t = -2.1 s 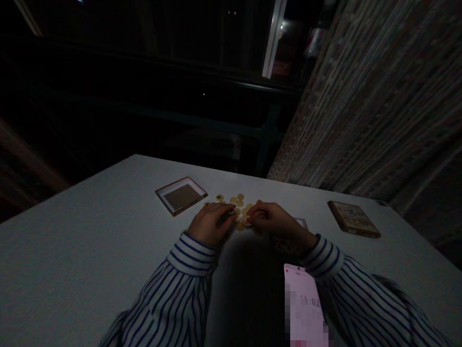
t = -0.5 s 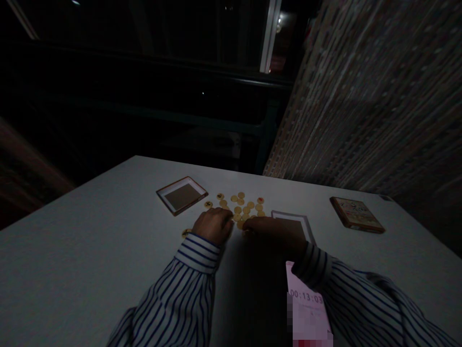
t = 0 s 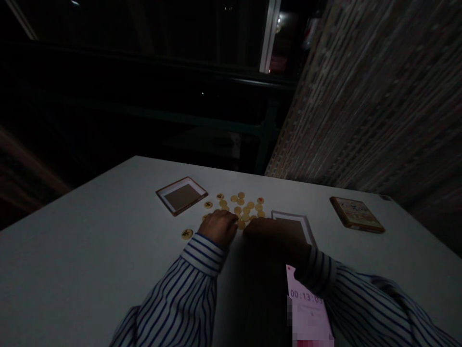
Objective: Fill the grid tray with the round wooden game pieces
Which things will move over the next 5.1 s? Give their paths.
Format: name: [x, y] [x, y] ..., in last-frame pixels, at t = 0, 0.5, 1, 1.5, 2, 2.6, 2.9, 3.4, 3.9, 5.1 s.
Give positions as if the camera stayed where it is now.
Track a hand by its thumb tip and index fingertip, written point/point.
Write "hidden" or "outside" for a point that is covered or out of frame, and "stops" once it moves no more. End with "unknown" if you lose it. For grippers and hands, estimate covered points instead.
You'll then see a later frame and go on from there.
left hand: [235, 225]/[238, 221] [242, 227]/[245, 226] [242, 229]/[244, 231] [244, 228]/[246, 226] [241, 210]/[239, 205] [234, 205]/[233, 201] [233, 206]/[232, 202] [232, 206]/[231, 202] [224, 197]/[225, 196] [198, 198]/[201, 194]
right hand: [252, 237]/[250, 238] [256, 238]/[257, 239] [261, 232]/[261, 233] [260, 224]/[255, 223] [259, 219]/[253, 217] [261, 213]/[255, 209] [256, 209]/[250, 205] [236, 216]/[234, 207] [237, 218]/[236, 212] [237, 220]/[237, 220]

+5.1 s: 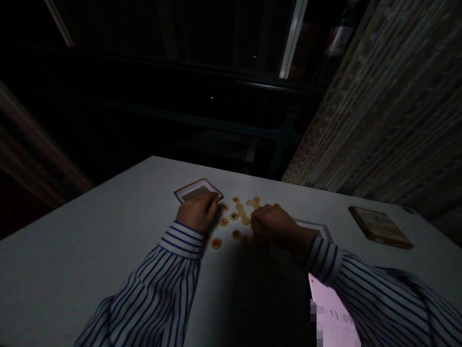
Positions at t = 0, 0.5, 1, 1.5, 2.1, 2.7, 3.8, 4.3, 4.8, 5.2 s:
round wooden piece with black character: [246, 221] [246, 221] [245, 220] [243, 210] [243, 209] [242, 210] [241, 223] stops
left hand: [219, 201]/[220, 196] [223, 203]/[225, 199] [229, 208]/[230, 204] [229, 208]/[232, 202] [241, 216]/[240, 205] [242, 216]/[244, 206] [242, 226]/[244, 226] [244, 226]/[245, 229] [242, 227]/[244, 231] [243, 219]/[246, 218]
right hand: [256, 225]/[255, 225] [248, 223]/[247, 220] [246, 223]/[246, 221] [244, 214]/[244, 212] [246, 207]/[244, 207] [245, 208]/[244, 209] [257, 216]/[257, 214] [262, 220]/[257, 222] [261, 221]/[258, 224] [256, 228]/[258, 223]

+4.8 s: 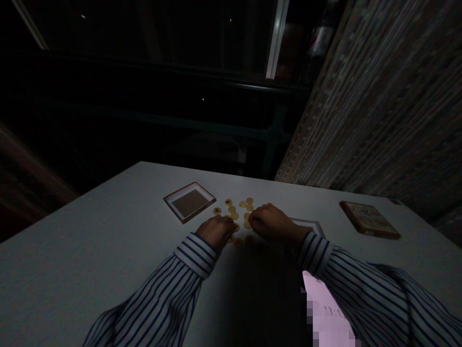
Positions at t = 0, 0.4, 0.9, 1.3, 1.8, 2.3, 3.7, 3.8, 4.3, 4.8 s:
round wooden piece with black character: [247, 217] [247, 217] [247, 216] [250, 212] [257, 205] [260, 203] [272, 205] [273, 207] [286, 208] [311, 198]
left hand: [235, 230]/[238, 234] [236, 222]/[239, 221] [234, 215]/[238, 213] [240, 192]/[245, 190] [251, 205]/[255, 197] [259, 210]/[260, 199] [270, 212]/[272, 202] [271, 214]/[274, 203] [282, 217]/[285, 206] [309, 206]/[309, 196]
right hand: [254, 223]/[252, 226] [249, 229]/[251, 224] [247, 227]/[248, 224] [251, 215]/[251, 214] [260, 205]/[260, 206] [264, 202]/[261, 204] [294, 208]/[287, 208] [297, 210]/[289, 208] [307, 211]/[298, 212] [323, 204]/[315, 208]

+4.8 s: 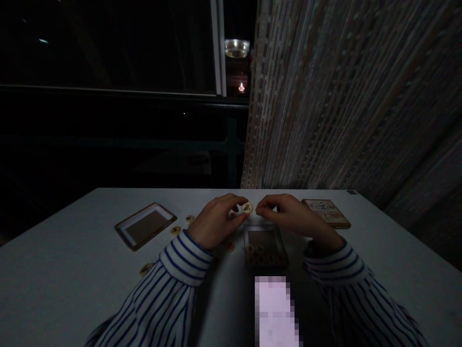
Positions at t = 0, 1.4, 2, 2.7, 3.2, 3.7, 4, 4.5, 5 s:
round wooden piece with black character: [247, 207] [253, 208] [252, 208] [252, 210] [252, 211] [253, 214] [253, 214] [256, 217] [260, 225]
left hand: [247, 215]/[250, 204] [251, 210]/[250, 204] [250, 207]/[250, 205] [252, 210]/[252, 208] [252, 211]/[251, 211] [251, 211]/[253, 213] [250, 211]/[253, 213] [253, 217]/[256, 218] [249, 220]/[251, 218]
right hand: [260, 211]/[256, 215] [259, 211]/[252, 203] [255, 214]/[250, 206] [256, 208]/[251, 209] [256, 218]/[249, 210] [258, 218]/[252, 212] [256, 219]/[251, 212] [257, 222]/[254, 216] [262, 228]/[262, 225]

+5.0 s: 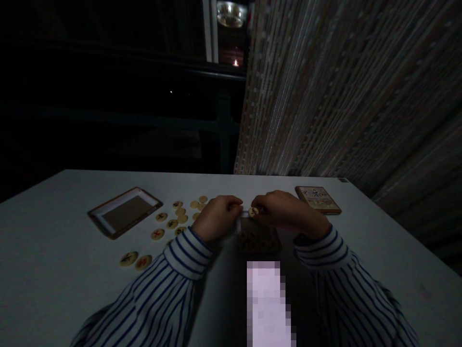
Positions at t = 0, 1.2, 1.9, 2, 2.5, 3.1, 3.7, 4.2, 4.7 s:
left hand: [242, 206]/[244, 204] [237, 219]/[240, 216] stops
right hand: [256, 215]/[255, 211] [266, 231]/[264, 228] [269, 231]/[264, 231] [269, 231]/[264, 231] [269, 230]/[265, 230] [268, 232]/[265, 231] [269, 232]/[265, 231] [266, 232]/[259, 231] [265, 233]/[257, 231]

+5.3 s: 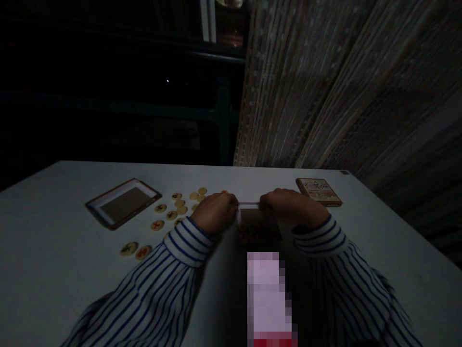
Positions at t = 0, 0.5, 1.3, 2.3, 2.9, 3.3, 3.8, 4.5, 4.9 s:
left hand: [236, 208]/[238, 208] [233, 199]/[232, 203] [225, 190]/[220, 194] [220, 188]/[221, 191] [219, 187]/[221, 189] [218, 185]/[218, 187] [212, 181]/[211, 181] [188, 166]/[185, 166] [157, 177]/[155, 181]
right hand: [267, 208]/[264, 210] [266, 199]/[268, 202] [258, 191]/[260, 193] [259, 186]/[257, 188] [258, 187]/[256, 189] [258, 186]/[254, 184] [258, 182]/[254, 181] [249, 187]/[247, 186] [243, 192]/[243, 191]

